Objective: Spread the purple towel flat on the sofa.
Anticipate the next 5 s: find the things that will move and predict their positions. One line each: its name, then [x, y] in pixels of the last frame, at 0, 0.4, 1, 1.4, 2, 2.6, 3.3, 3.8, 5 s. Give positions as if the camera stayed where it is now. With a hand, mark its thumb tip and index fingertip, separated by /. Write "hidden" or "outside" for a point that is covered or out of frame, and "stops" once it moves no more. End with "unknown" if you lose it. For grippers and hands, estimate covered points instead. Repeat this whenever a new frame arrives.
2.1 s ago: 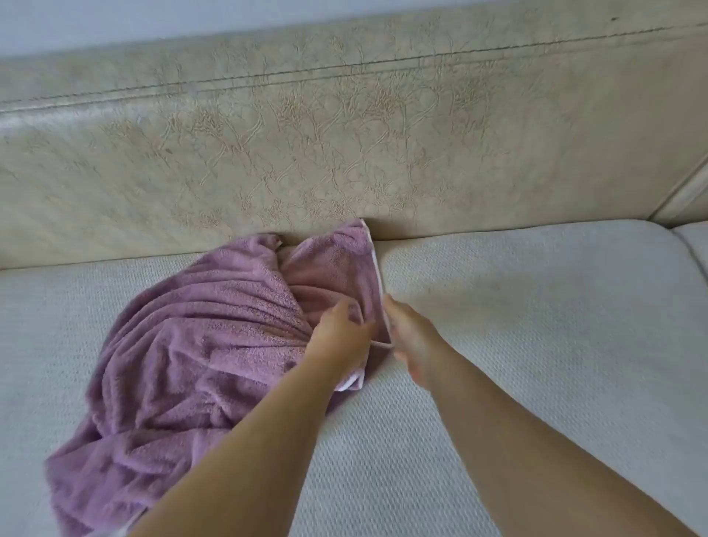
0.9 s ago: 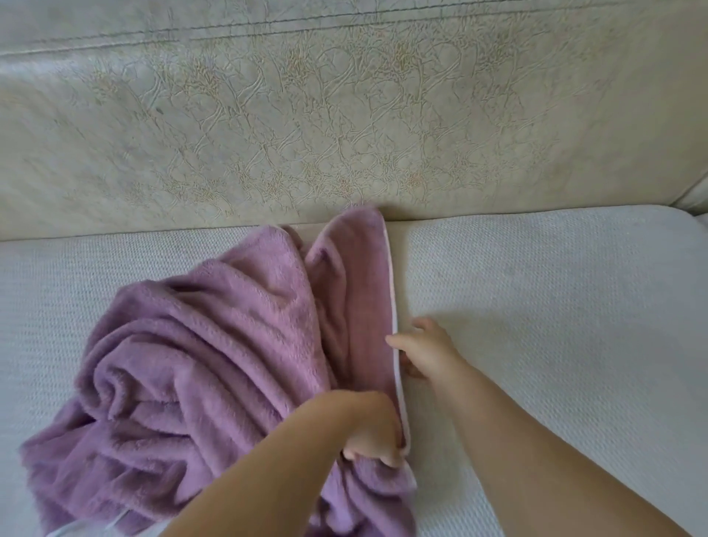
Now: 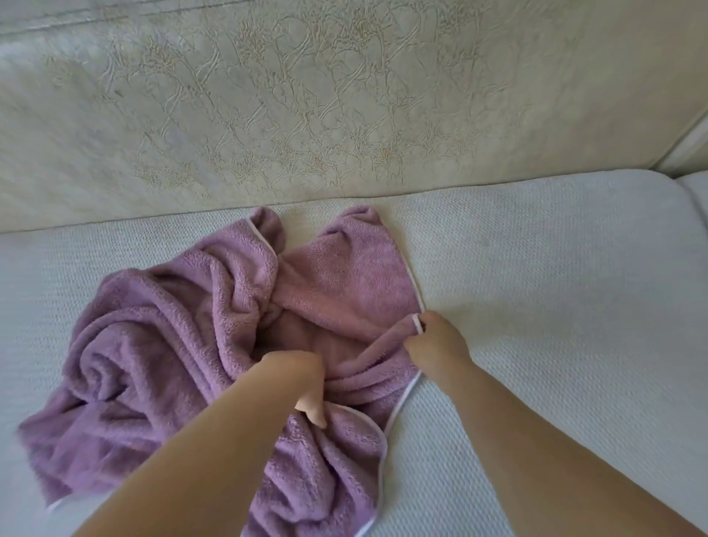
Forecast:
purple towel: [221, 360] [256, 352] [266, 345] [211, 362] [127, 402] outside [7, 470] [227, 403] [228, 353]
left hand: [327, 424]/[302, 404] [357, 257]/[362, 256] [385, 273]/[355, 252] [363, 322]/[375, 310] [80, 147]/[102, 134] unknown
right hand: [410, 335]/[404, 326] [362, 293]/[355, 310] [451, 286]/[434, 291] [418, 308]/[406, 310] [256, 308]/[293, 258] outside [236, 350]/[183, 371] [397, 446]/[393, 449] [308, 425]/[311, 372]

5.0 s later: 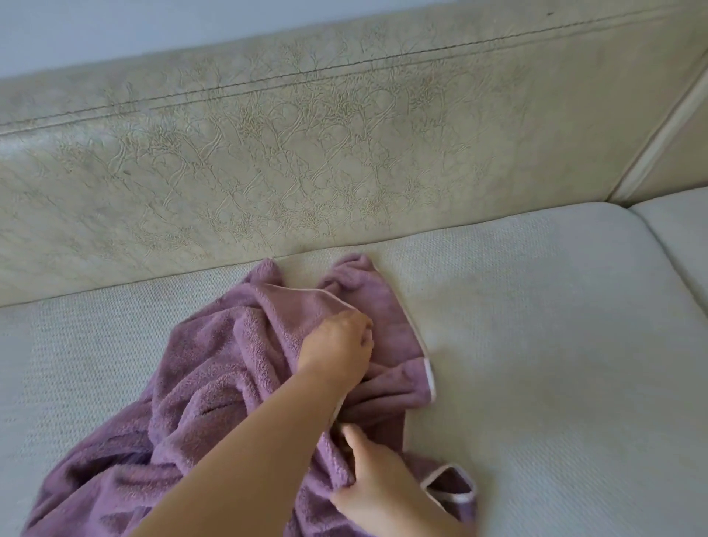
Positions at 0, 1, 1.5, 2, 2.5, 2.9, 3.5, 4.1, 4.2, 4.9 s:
purple towel: [243, 410] [575, 341] [707, 294] [613, 310] [607, 307] [598, 303] [599, 307] [596, 314] [589, 325] [590, 330]
left hand: [370, 331]/[370, 325] [605, 190]/[612, 190] outside [641, 226]/[630, 212] [643, 235]/[635, 225] [582, 206]/[569, 197] [630, 234]/[606, 205] outside outside outside
right hand: [329, 479]/[327, 422] [707, 322]/[688, 329] outside outside/[701, 308] outside [698, 288]/[701, 290] [695, 293]/[697, 297] outside outside outside

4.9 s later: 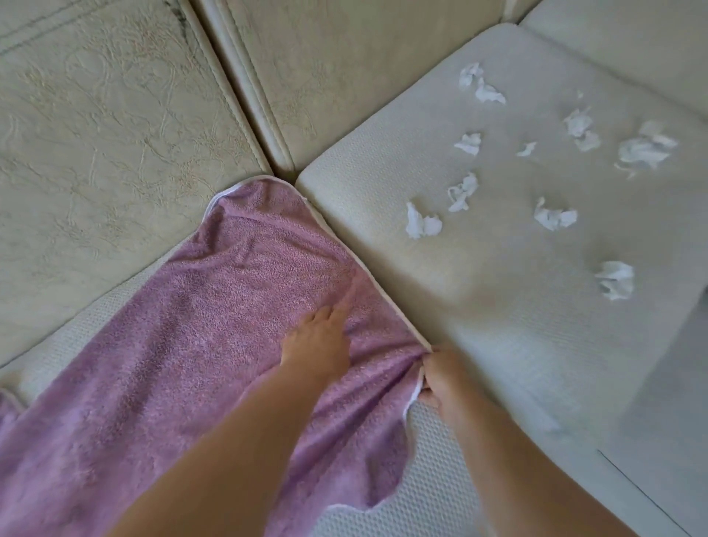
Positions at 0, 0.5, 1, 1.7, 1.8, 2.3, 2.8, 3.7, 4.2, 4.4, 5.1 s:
purple towel: [205, 371] [222, 386] [240, 438] [244, 477] [245, 469] [222, 513] [170, 529] outside outside outside outside
left hand: [346, 332]/[346, 295] [385, 382]/[389, 345] [449, 487]/[433, 490] outside/[471, 523] outside/[476, 518] outside outside outside outside outside outside
right hand: [422, 361]/[410, 359] [430, 417]/[428, 411] [447, 470]/[439, 454] [510, 441]/[514, 431] [512, 455]/[503, 418] outside outside outside outside outside outside

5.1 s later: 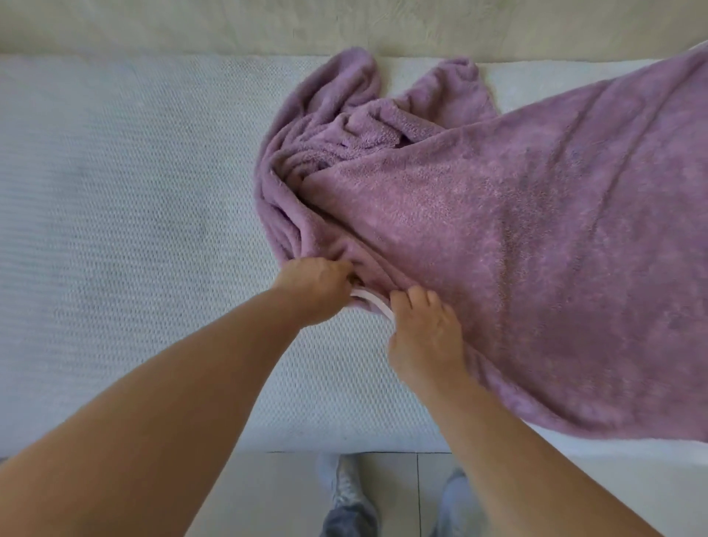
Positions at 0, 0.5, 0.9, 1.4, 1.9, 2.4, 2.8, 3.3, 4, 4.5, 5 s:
purple towel: [503, 244] [507, 260] [493, 264] [441, 252] [427, 235] [288, 245] [123, 219] [72, 224] [98, 252] [132, 273] [181, 288]
left hand: [352, 274]/[346, 274] [297, 354]/[296, 348] [271, 276]/[248, 249] [322, 316]/[321, 323] [289, 268]/[279, 262] [147, 237]/[163, 236] outside outside outside outside outside
right hand: [401, 350]/[396, 320] [350, 400]/[343, 392] [335, 356]/[330, 349] [306, 247]/[329, 201] [291, 200]/[292, 210] [243, 170]/[248, 168] outside [8, 243]/outside outside [32, 419]/[26, 372] [65, 474]/[60, 457]

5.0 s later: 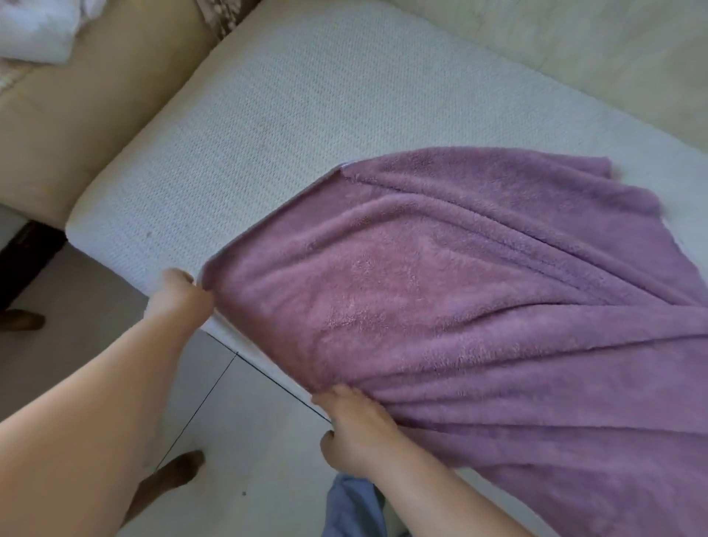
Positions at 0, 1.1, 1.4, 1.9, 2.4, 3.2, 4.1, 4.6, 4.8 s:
purple towel: [487, 321] [495, 306] [483, 285] [499, 215] [480, 188] [441, 150] [529, 162] [494, 209] [477, 220]
left hand: [204, 298]/[201, 293] [417, 154]/[407, 131] [422, 175]/[412, 163] [386, 146]/[370, 130] [409, 80]/[394, 104] [352, 41]/[344, 49] [358, 104]/[346, 114] [278, 184]/[269, 199] [278, 238]/[254, 245]
right hand: [331, 427]/[315, 400] [606, 199]/[632, 188] [586, 200]/[582, 193] [485, 114]/[505, 66] [500, 67]/[509, 50] [435, 11]/[436, 0] [414, 148]/[418, 119] [353, 253]/[349, 215] [334, 281]/[328, 238]

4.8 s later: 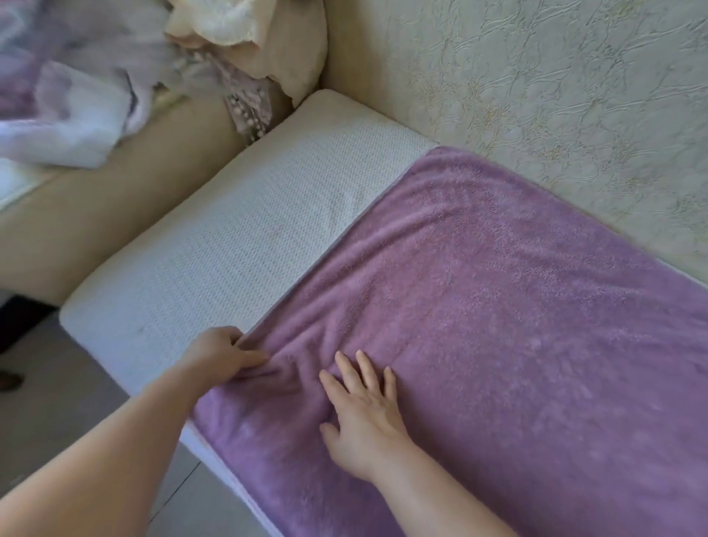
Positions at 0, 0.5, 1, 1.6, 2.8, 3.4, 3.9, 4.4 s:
purple towel: [481, 360] [457, 396] [431, 414] [511, 464] outside outside outside outside
left hand: [268, 353]/[241, 361] [197, 378]/[174, 395] [157, 388]/[146, 398] outside outside outside outside outside
right hand: [322, 416]/[322, 360] [244, 487]/[261, 447] outside/[224, 508] outside outside outside outside outside

